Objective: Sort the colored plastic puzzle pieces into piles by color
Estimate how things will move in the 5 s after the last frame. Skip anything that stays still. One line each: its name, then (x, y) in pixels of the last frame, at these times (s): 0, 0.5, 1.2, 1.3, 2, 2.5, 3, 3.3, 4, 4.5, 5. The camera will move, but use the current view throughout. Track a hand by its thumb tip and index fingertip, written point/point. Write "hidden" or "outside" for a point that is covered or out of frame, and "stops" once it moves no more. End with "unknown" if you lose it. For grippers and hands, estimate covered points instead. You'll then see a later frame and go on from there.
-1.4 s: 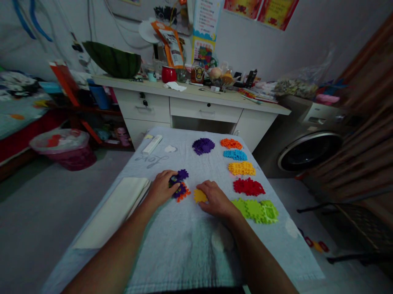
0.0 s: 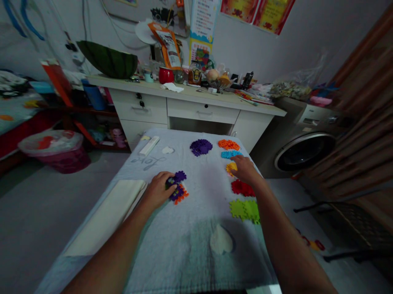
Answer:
solid purple puzzle piece: (180, 176) (180, 176) (191, 176) (193, 178) (196, 172) (205, 149) hidden hidden hidden hidden hidden
purple open-frame puzzle piece: hidden hidden (176, 178) (178, 178) (177, 177) (177, 177) (177, 177) (176, 177) (187, 161) (200, 155) hidden
left hand: (175, 184)/(176, 177) (174, 183)/(175, 176) (172, 173)/(174, 181) (173, 173)/(175, 179) (170, 174)/(171, 171) (172, 176)/(173, 172) (170, 174)/(173, 172) (166, 174)/(170, 170) stops
right hand: (232, 170)/(229, 160) (190, 184)/(183, 173) (196, 174)/(193, 174) (198, 173)/(195, 173) (196, 177)/(196, 167) (205, 153)/(206, 149) (203, 159)/(203, 154) (182, 179)/(178, 170) (191, 160)/(189, 164) (198, 152)/(200, 152) (179, 188)/(178, 175)

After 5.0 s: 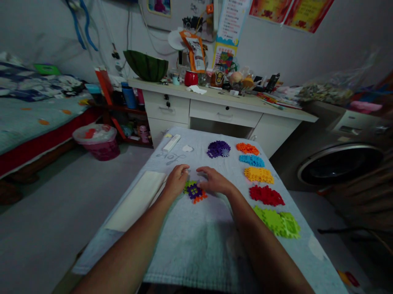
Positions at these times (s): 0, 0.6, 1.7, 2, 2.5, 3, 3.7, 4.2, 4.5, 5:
purple window puzzle piece: (195, 191) (205, 181) (220, 159) (224, 154) hidden hidden hidden hidden hidden hidden
orange triangular puzzle piece: (201, 197) (201, 197) (201, 197) (201, 197) (209, 192) (224, 172) (245, 151) (252, 145) (251, 146) hidden
green square puzzle piece: (190, 186) (192, 184) (192, 181) (193, 181) (193, 181) (194, 179) stops
left hand: (186, 172)/(190, 168) (192, 180)/(194, 174) (191, 187)/(195, 178) (193, 187)/(195, 178) (193, 187)/(196, 177) (196, 185)/(196, 177) stops

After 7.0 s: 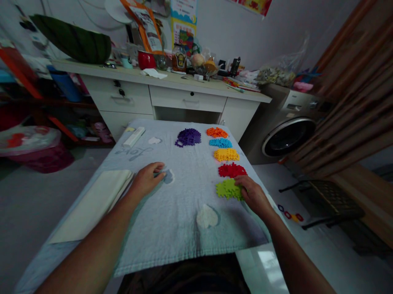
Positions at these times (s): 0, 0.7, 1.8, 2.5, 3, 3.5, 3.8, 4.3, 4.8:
bunch of green puzzle pieces: (230, 189) (230, 189) (230, 189) (234, 190) (230, 194) (221, 187) (197, 169) (179, 166) (183, 168)
left hand: (165, 174)/(164, 167) (165, 173)/(164, 167) (166, 176)/(167, 171) (225, 210)/(229, 179) (230, 205)/(229, 176) (224, 199)/(222, 170) (199, 180)/(195, 154) (167, 162)/(166, 151) (176, 167)/(175, 157)
right hand: (244, 190)/(235, 186) (185, 195)/(182, 190) (234, 174)/(233, 172) (239, 186)/(241, 181) (235, 184)/(233, 181) (229, 176)/(223, 177) (203, 159)/(198, 162) (190, 156)/(188, 157) (223, 168)/(234, 162)

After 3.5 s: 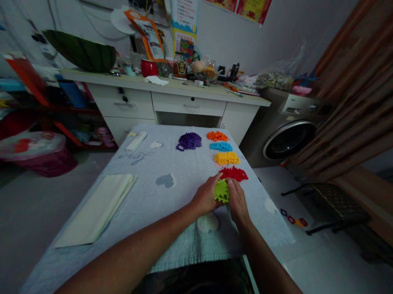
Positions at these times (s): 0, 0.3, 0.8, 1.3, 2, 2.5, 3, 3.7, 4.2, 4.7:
bunch of green puzzle pieces: (222, 191) (197, 173) (178, 169) (183, 171) (183, 172) (172, 165) (167, 163) (176, 165) (164, 161) (174, 164)
bunch of red puzzle pieces: (234, 174) (234, 174) (234, 174) (229, 173) (216, 169) (182, 160) (172, 180) (180, 180) (172, 182) (173, 182)
red square puzzle piece: hidden hidden hidden hidden hidden (217, 178) (217, 178) (218, 179) (173, 168) (182, 157)
left hand: (224, 203)/(222, 174) (200, 184)/(196, 157) (168, 166)/(167, 155) (177, 171)/(176, 161) (175, 172)/(174, 163) (165, 163)/(164, 159) (172, 167)/(172, 162) (160, 160)/(165, 162) (168, 162)/(172, 162) (163, 160)/(164, 164)
right hand: (229, 180)/(223, 181) (204, 163)/(199, 166) (191, 160)/(188, 161) (224, 171)/(235, 165) (213, 172)/(215, 162) (178, 169)/(183, 156) (182, 169)/(179, 163) (217, 180)/(217, 177) (181, 174)/(177, 167) (187, 172)/(185, 168)

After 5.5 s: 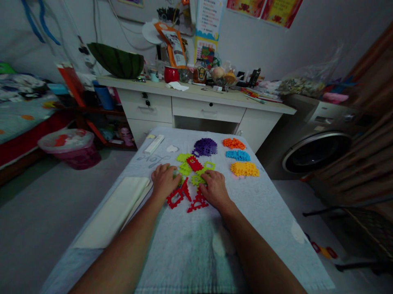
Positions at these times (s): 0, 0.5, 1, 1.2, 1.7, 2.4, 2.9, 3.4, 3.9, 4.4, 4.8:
bunch of green puzzle pieces: (192, 171) (198, 173) stops
bunch of yellow puzzle pieces: (244, 169) (244, 169) (237, 171) (236, 171) (231, 170) (190, 186) (191, 189) (186, 183) (190, 183) stops
left hand: (179, 174)/(178, 169) (182, 168)/(186, 168) (190, 189)/(190, 178) (190, 186)/(190, 178) (189, 185)/(189, 177) (190, 178)/(186, 165) (184, 171)/(183, 174) (178, 169)/(178, 167) (182, 174)/(182, 169) (182, 176)/(181, 167) (180, 174)/(175, 162)
right hand: (201, 183)/(200, 177) (230, 165)/(235, 161) (235, 170)/(244, 164) (233, 173)/(240, 162) (230, 177)/(233, 167) (208, 167)/(210, 159) (224, 171)/(223, 168) (194, 189)/(189, 182) (204, 182)/(201, 174) (208, 177)/(204, 175) (211, 177)/(207, 172)

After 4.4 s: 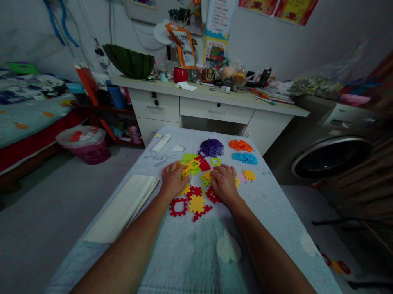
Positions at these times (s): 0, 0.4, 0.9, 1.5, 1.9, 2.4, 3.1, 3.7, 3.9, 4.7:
yellow square puzzle piece: (249, 175) (249, 175) (237, 172) (225, 169) hidden hidden hidden hidden hidden hidden
bunch of blue puzzle pieces: (244, 158) (244, 158) (244, 158) (244, 158) (241, 156) (239, 158) (221, 156) (202, 174) (201, 173) (199, 176)
blue puzzle piece: hidden hidden hidden hidden hidden hidden (252, 164) (245, 162) (245, 163) (207, 164)
left hand: (188, 176)/(186, 167) (186, 174)/(181, 162) (196, 185)/(197, 175) (199, 184)/(197, 178) (195, 176)/(194, 169) (194, 176)/(194, 167) (193, 174)/(192, 165) (196, 179)/(194, 170) (193, 177)/(191, 167) (185, 171)/(186, 169)
right hand: (214, 179)/(209, 176) (217, 179)/(213, 173) (231, 169)/(228, 169) (224, 172)/(225, 164) (238, 156)/(246, 149) (235, 159)/(241, 153) (217, 162)/(220, 150) (240, 162)/(247, 157) (242, 164)/(246, 160) (202, 181)/(202, 174)

